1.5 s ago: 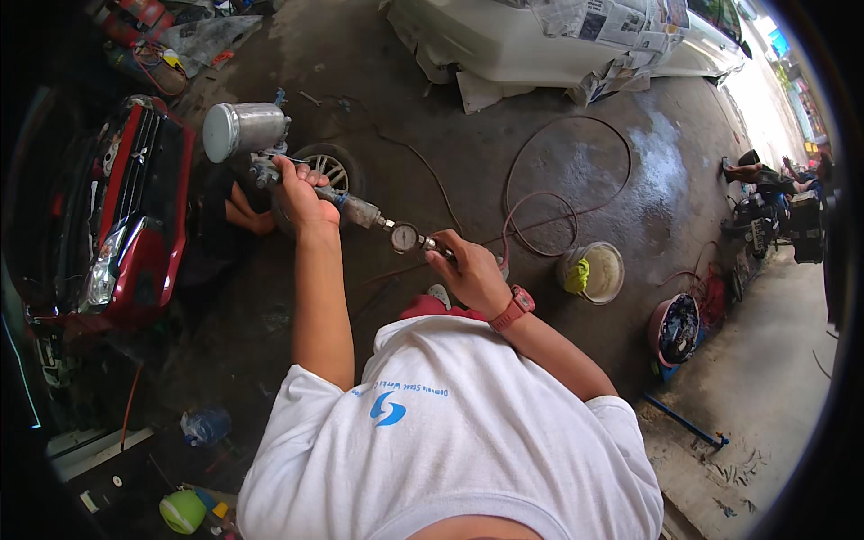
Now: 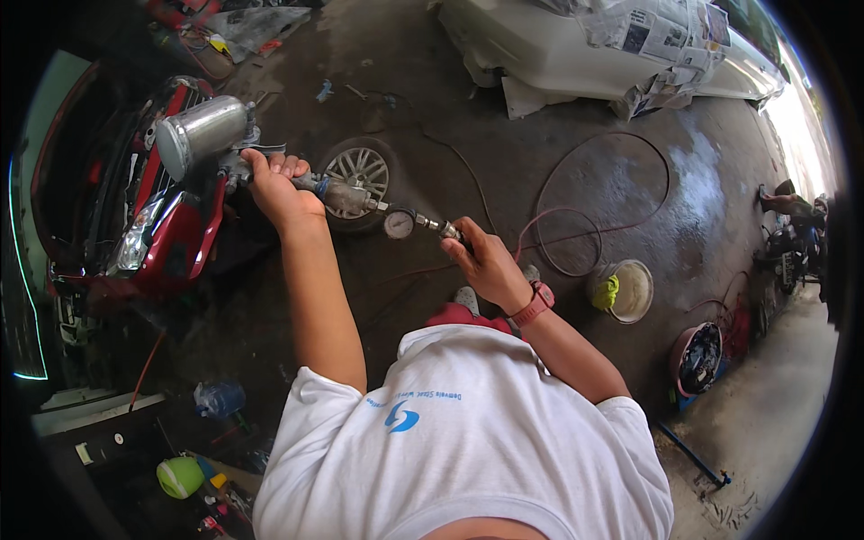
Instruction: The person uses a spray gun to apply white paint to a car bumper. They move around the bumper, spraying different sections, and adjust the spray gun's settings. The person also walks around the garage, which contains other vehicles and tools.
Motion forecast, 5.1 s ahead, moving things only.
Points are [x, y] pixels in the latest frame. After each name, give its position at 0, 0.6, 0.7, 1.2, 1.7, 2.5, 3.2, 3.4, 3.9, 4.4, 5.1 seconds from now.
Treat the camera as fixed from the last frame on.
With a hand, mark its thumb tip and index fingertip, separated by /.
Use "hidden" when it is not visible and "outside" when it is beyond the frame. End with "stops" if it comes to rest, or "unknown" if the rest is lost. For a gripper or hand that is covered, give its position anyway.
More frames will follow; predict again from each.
silver spray gun with cup and gauge: [247, 165] [249, 167] [248, 167] [241, 168] [252, 149] [297, 95] [263, 144] [271, 135] [273, 149] [286, 124] [215, 164]
red air hose with metal coupler: [455, 235] [467, 201] [467, 199] [448, 217] [431, 229] [422, 256] [440, 241] [430, 255] [443, 249] [435, 259] [458, 224]
left hand: [239, 149]/[267, 163] [244, 155]/[269, 165] [243, 157]/[268, 168] [236, 158]/[266, 170] [248, 139]/[271, 150] [288, 91]/[308, 83] [262, 134]/[281, 134] [266, 130]/[283, 124] [274, 142]/[291, 145] [282, 120]/[299, 113] [208, 156]/[228, 162]
right hand: [446, 243]/[456, 238] [459, 208]/[458, 204] [460, 208]/[456, 205] [446, 228]/[445, 214] [425, 239]/[427, 222] [419, 249]/[416, 276] [430, 250]/[435, 242] [427, 251]/[422, 267] [435, 253]/[440, 248] [422, 262]/[419, 267] [447, 228]/[454, 232]

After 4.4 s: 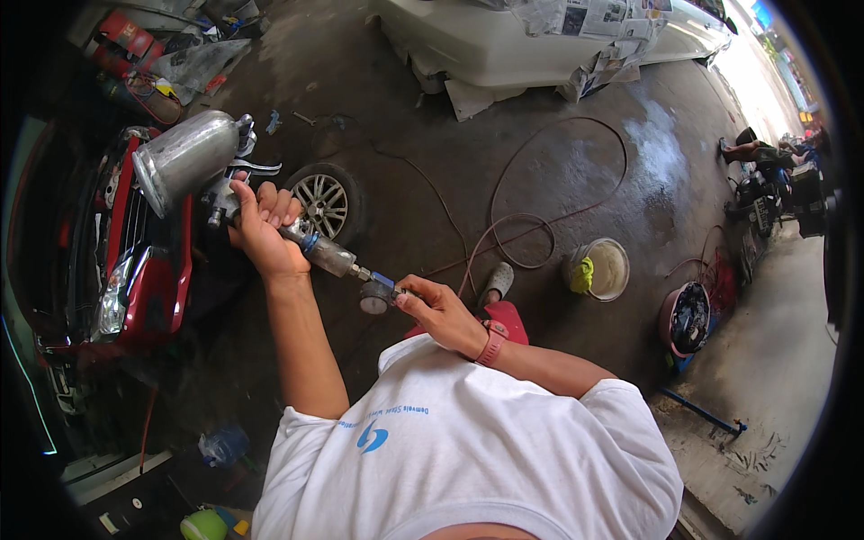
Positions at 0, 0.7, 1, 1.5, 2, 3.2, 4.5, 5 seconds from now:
silver spray gun with cup and gauge: [236, 186] [175, 236] [197, 225] [205, 214] [198, 193] [246, 206] [252, 263] [230, 302]
red air hose with metal coupler: [406, 294] [423, 255] [412, 262] [402, 278] [402, 300] [417, 295] [480, 228] [643, 217]
left hand: [231, 183]/[247, 173] [167, 227]/[187, 231] [189, 218]/[209, 218] [197, 205]/[219, 209] [185, 188]/[201, 167] [237, 197]/[254, 188] [242, 259]/[260, 271] [219, 298]/[235, 300]
right hand: [394, 301]/[393, 304] [413, 262]/[421, 263] [404, 277]/[410, 268] [396, 294]/[396, 268] [394, 305]/[398, 311] [411, 291]/[405, 295] [501, 204]/[485, 217] [685, 207]/[686, 194]

